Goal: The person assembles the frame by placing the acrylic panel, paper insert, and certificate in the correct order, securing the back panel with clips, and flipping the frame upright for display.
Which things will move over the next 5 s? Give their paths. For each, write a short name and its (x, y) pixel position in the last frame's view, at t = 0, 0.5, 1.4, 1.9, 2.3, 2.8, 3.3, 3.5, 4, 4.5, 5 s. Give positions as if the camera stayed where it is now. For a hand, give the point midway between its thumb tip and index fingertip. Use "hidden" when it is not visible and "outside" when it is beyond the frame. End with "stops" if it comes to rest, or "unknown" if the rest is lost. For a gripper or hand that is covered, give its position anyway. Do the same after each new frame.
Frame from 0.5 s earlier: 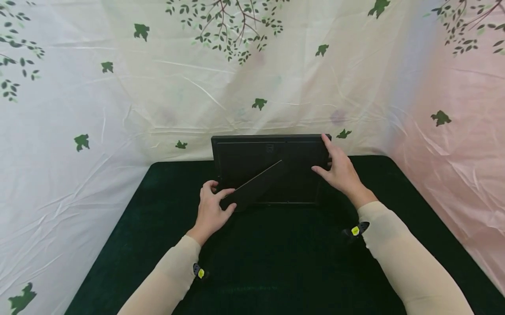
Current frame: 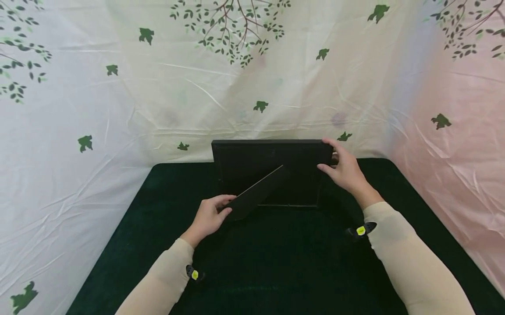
black picture frame with certificate: (271, 173) (276, 167) (274, 172) (267, 177) (266, 178) (268, 178) (261, 179) (258, 180) (260, 183) (267, 184) (266, 187)
left hand: (234, 203) (234, 199) (227, 205) (225, 210) (246, 169) (253, 155) (251, 150) (251, 150) (255, 152) (265, 163) (256, 181)
right hand: (321, 152) (324, 157) (316, 174) (310, 187) (308, 190) (307, 190) (289, 205) (279, 210) (254, 219) (248, 214) (264, 208)

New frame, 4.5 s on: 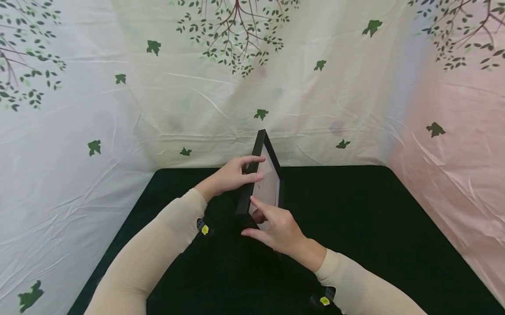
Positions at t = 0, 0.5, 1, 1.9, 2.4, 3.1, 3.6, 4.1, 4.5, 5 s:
black picture frame with certificate: (266, 188) (265, 191) (265, 193) (259, 188) (263, 195) (267, 199) (267, 199) (272, 175) (268, 174) (272, 180)
left hand: (265, 167) (255, 184) (255, 198) (239, 185) (228, 181) (221, 179) (214, 190) (222, 161) (217, 153) (219, 156)
right hand: (247, 216) (263, 210) (271, 166) (267, 159) (280, 168) (311, 159) (312, 160) (318, 148) (312, 149) (318, 158)

